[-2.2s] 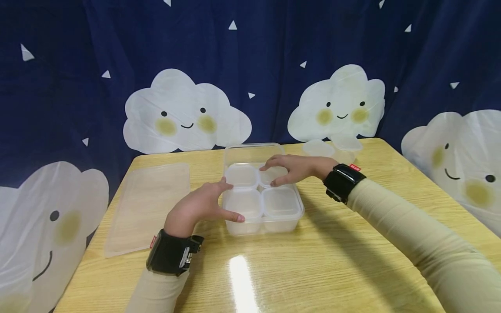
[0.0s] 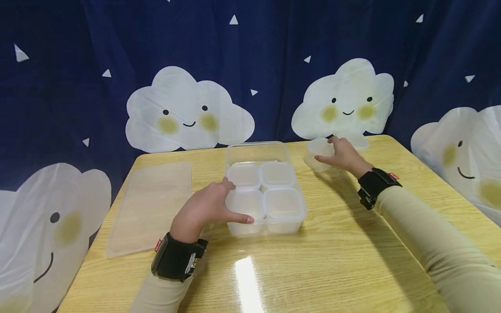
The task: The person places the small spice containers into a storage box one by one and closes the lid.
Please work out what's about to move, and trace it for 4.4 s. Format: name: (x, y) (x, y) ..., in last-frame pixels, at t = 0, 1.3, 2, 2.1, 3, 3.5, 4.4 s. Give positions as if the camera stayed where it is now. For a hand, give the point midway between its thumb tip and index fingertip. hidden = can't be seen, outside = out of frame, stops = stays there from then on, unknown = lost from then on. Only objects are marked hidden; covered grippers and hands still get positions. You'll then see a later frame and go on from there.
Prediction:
small translucent lidded container: (319, 154) (315, 141) (302, 136) (301, 136) (272, 136) (252, 141) (240, 151)
right hand: (325, 150) (319, 139) (309, 133) (307, 132) (278, 134) (258, 140) (245, 150)

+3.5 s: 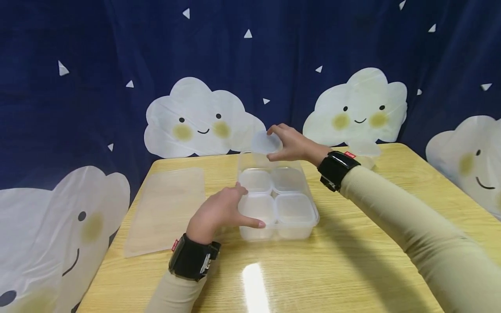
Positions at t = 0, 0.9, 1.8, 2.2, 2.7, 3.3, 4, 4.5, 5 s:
small translucent lidded container: (265, 147) (253, 157) stops
right hand: (270, 147) (258, 156) (257, 162) (257, 162) (261, 162) (263, 162) (326, 136) (364, 143) (363, 149)

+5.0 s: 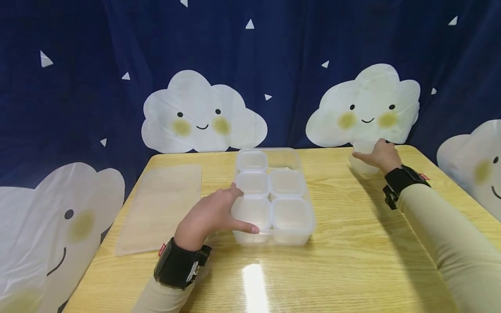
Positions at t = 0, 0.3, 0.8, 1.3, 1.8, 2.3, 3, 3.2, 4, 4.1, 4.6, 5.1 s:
small translucent lidded container: (365, 157) (363, 157) (353, 157) (332, 149) (310, 142) (287, 145) (281, 151) (281, 152) (282, 155) stops
right hand: (370, 151) (367, 151) (357, 149) (338, 142) (315, 134) (292, 139) (285, 148) (285, 150) (285, 155) (285, 156) (283, 159) (284, 160)

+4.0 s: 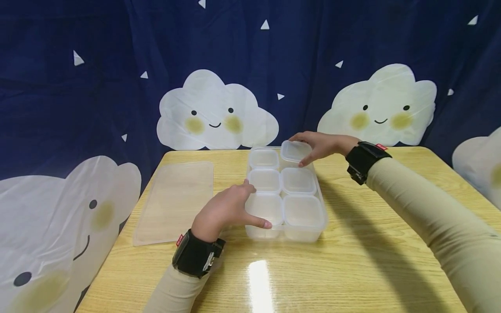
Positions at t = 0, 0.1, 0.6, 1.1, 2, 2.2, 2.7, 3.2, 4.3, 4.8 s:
left hand: (264, 210) (264, 210) (264, 210) (266, 210) (266, 208) (266, 208) (270, 201) (270, 199) (138, 230) unknown
right hand: (296, 154) (297, 154) (295, 158) (296, 159) (295, 160) (295, 160) (300, 157) (309, 160) (219, 225) (213, 221)

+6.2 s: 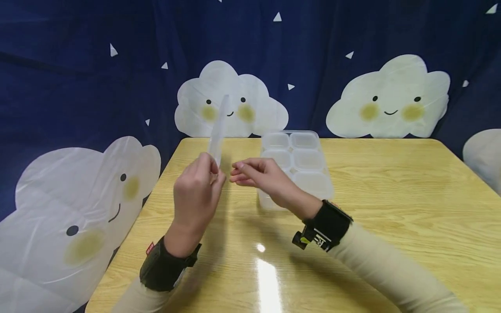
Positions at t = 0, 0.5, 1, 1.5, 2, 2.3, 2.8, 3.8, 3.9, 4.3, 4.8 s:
large translucent storage box lid: (218, 139) (259, 146) (295, 136) (295, 150) (294, 159) (294, 161) stops
left hand: (217, 170) (288, 169) (260, 159) (262, 164) (263, 174) (263, 178) stops
right hand: (237, 169) (284, 153) (331, 149) (331, 165) (329, 173) (328, 175) (330, 175) (330, 184) (331, 185) (330, 185) (327, 154)

